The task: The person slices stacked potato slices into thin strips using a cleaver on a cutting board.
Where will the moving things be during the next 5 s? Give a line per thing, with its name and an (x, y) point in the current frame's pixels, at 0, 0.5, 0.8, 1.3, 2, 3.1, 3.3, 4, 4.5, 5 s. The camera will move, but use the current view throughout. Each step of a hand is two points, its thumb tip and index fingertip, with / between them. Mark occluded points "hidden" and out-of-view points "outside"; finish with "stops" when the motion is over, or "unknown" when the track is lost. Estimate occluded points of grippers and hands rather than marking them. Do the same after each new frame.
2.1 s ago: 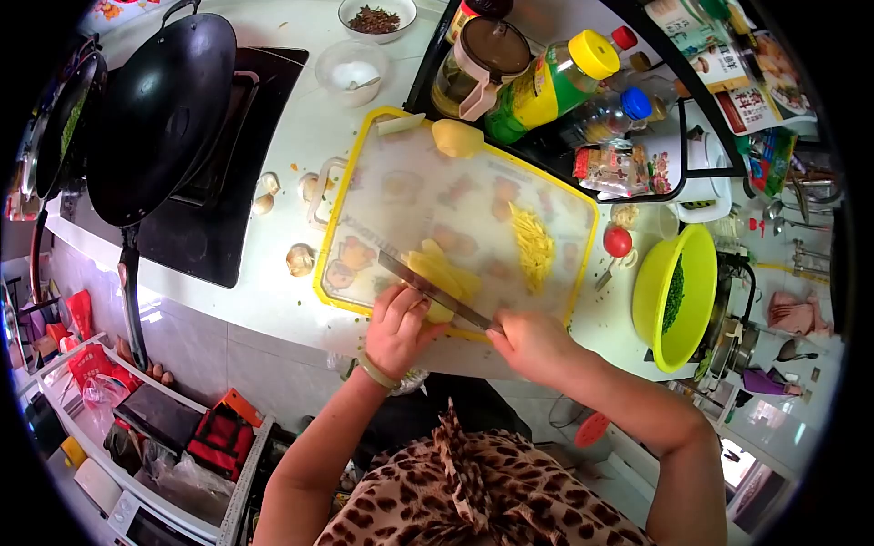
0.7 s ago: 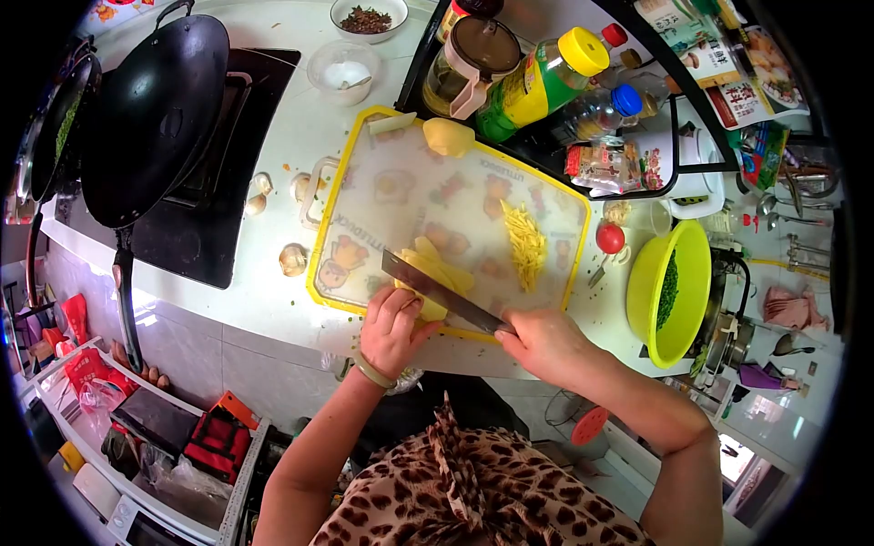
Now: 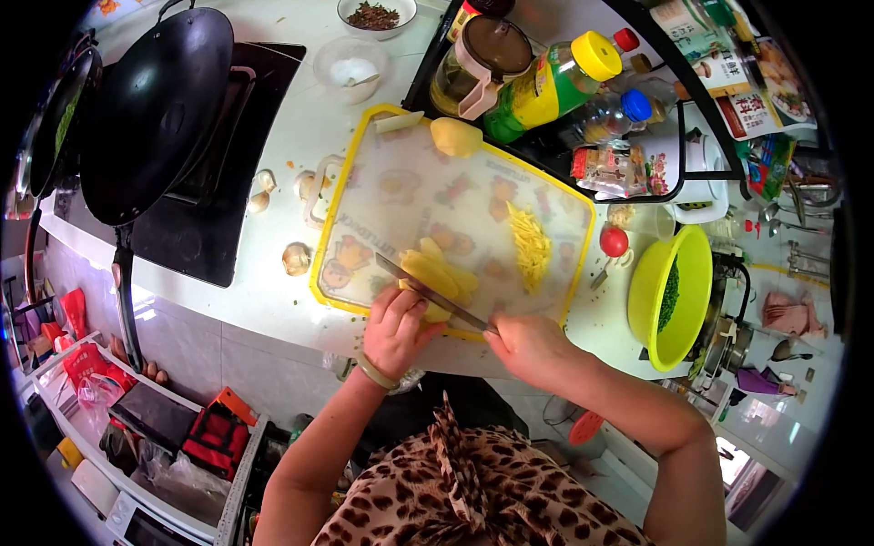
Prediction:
steel cleaver: (430, 292) (406, 265) (438, 290) (448, 299) (415, 284) (443, 301) (434, 296) (410, 275) (440, 299) (405, 278)
right hand: (479, 317)/(489, 316) (447, 286)/(457, 287) (485, 316)/(494, 313) (494, 324)/(506, 323) (459, 306)/(470, 306) (492, 324)/(505, 321) (479, 320)/(495, 316) (459, 299)/(471, 299) (486, 323)/(499, 321) (449, 303)/(461, 302)

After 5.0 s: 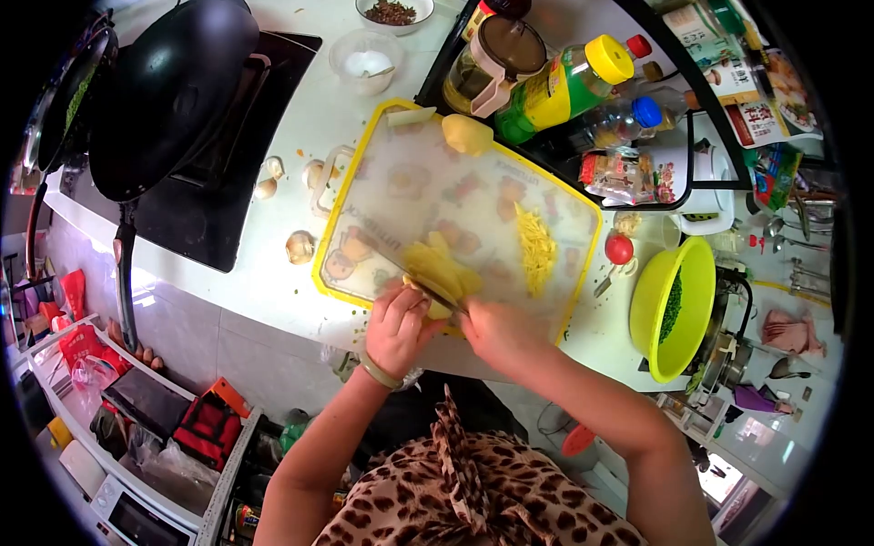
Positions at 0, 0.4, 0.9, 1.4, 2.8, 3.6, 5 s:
steel cleaver: (407, 274) (420, 265) (439, 297) (428, 291) (434, 291) (398, 265) (432, 285)
right hand: (450, 302)/(462, 302) (464, 295)/(477, 296) (485, 322)/(495, 316) (473, 316)/(487, 314) (479, 317)/(495, 318) (442, 286)/(453, 285) (474, 309)/(494, 309)

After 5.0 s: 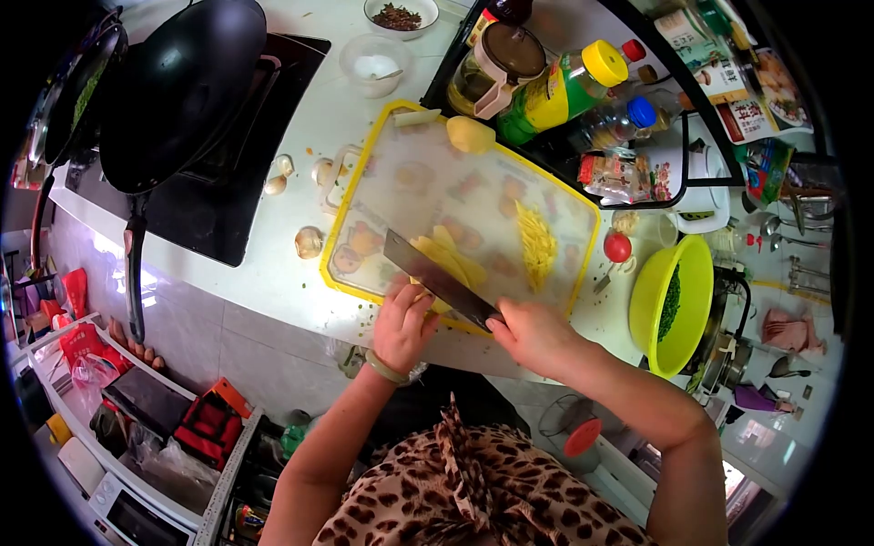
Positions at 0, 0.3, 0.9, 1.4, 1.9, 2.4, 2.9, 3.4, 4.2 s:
steel cleaver: (437, 278) (423, 271) (411, 244) (447, 281) (436, 272) (396, 251) (444, 271) (437, 270) (398, 248)
right hand: (478, 301)/(497, 302) (463, 295)/(481, 298) (454, 274)/(472, 275) (489, 307)/(505, 305) (475, 296)/(491, 296) (435, 271)/(449, 273) (485, 298)/(501, 300) (478, 297)/(493, 297) (438, 273)/(449, 270)

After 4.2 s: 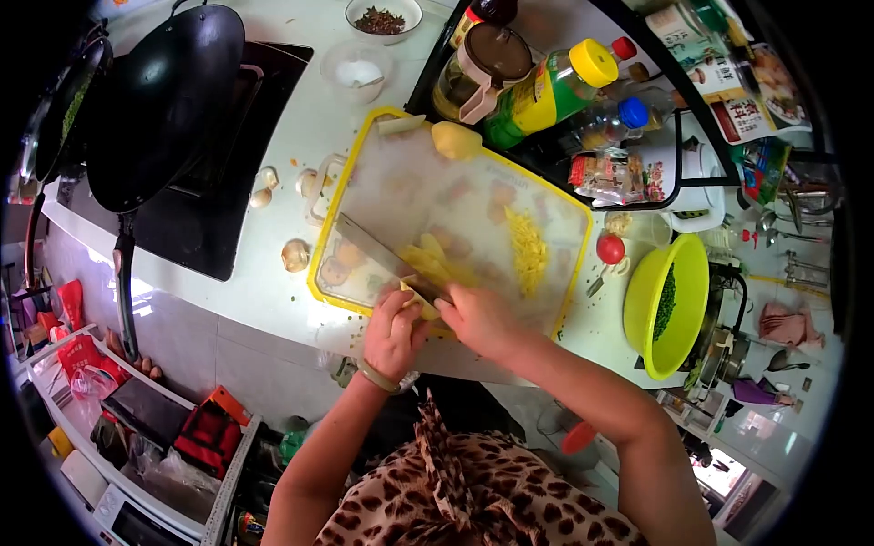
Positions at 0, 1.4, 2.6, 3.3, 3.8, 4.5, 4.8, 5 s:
steel cleaver: (386, 258) (415, 283) (430, 286) (419, 277) (398, 256) (430, 282) (428, 279) (420, 274)
right hand: (427, 283)/(438, 279) (454, 308)/(469, 309) (467, 317)/(481, 314) (451, 307)/(467, 304) (433, 288)/(446, 282) (467, 311)/(480, 307) (463, 308)/(477, 303) (454, 301)/(469, 299)

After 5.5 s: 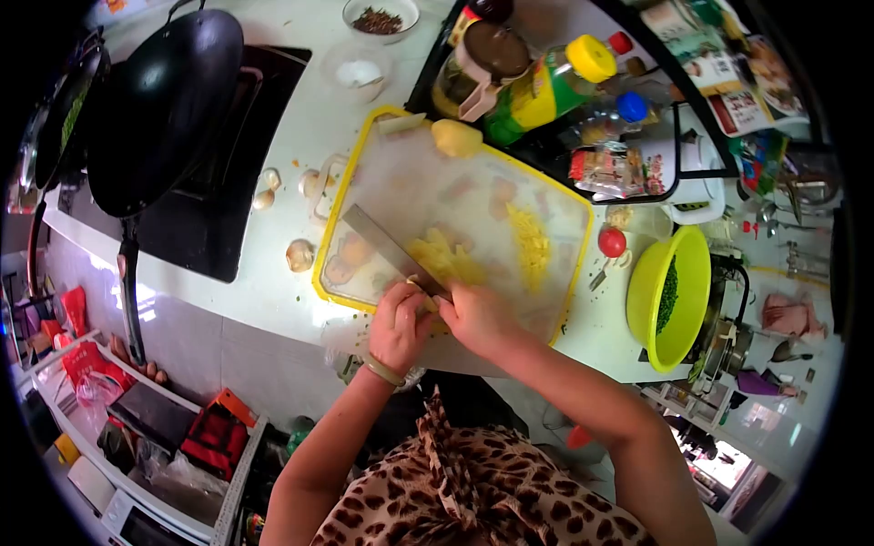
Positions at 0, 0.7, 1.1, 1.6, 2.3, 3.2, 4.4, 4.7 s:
steel cleaver: (393, 251) (433, 275) (428, 272) (415, 267) (399, 256) (422, 276) stops
right hand: (428, 280)/(440, 278) (466, 304)/(483, 305) (461, 299)/(476, 299) (446, 295)/(461, 293) (433, 284)/(446, 285) (455, 307)/(471, 303) (455, 302)/(466, 297) (455, 305)/(469, 303)

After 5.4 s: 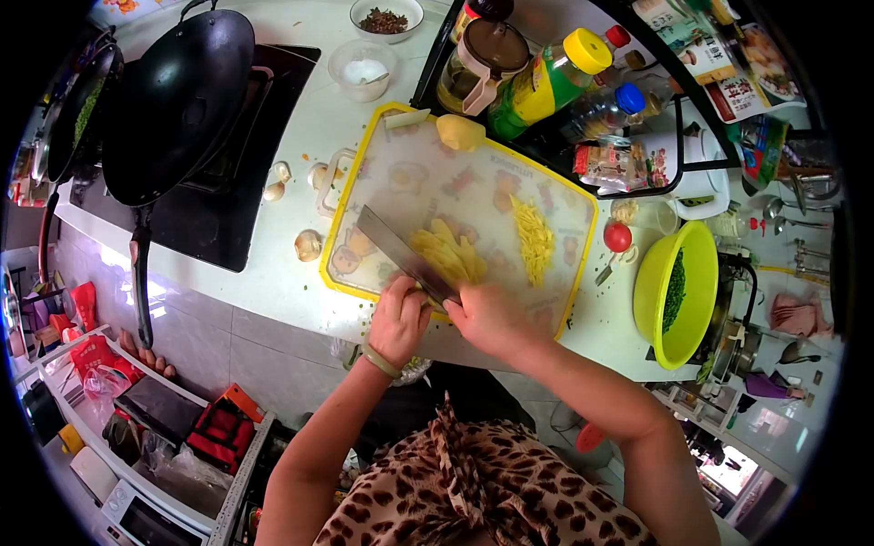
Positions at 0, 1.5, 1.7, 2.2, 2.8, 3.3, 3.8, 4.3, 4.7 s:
steel cleaver: (406, 255) (407, 264) (390, 253) (464, 227) (501, 258) (512, 274) (481, 281) (478, 274) (462, 256)
sliced peeled potato: (445, 258) (444, 257) (443, 259) (438, 271) (443, 270) (433, 275) (431, 279) (430, 281) (431, 271)
left hand: (416, 285)/(412, 275) (399, 273)/(400, 272) (399, 274)/(401, 274) (403, 273)/(406, 267) (441, 282)/(457, 259) (452, 256)/(453, 229) (437, 229)/(446, 213) (436, 233)/(446, 216) (442, 287)/(443, 241)
right hand: (436, 283)/(451, 284) (441, 289)/(458, 291) (425, 281)/(437, 283) (493, 267)/(505, 264) (506, 313)/(520, 299) (516, 315)/(528, 309) (500, 316)/(509, 307) (495, 313)/(504, 306) (495, 290)/(503, 283)

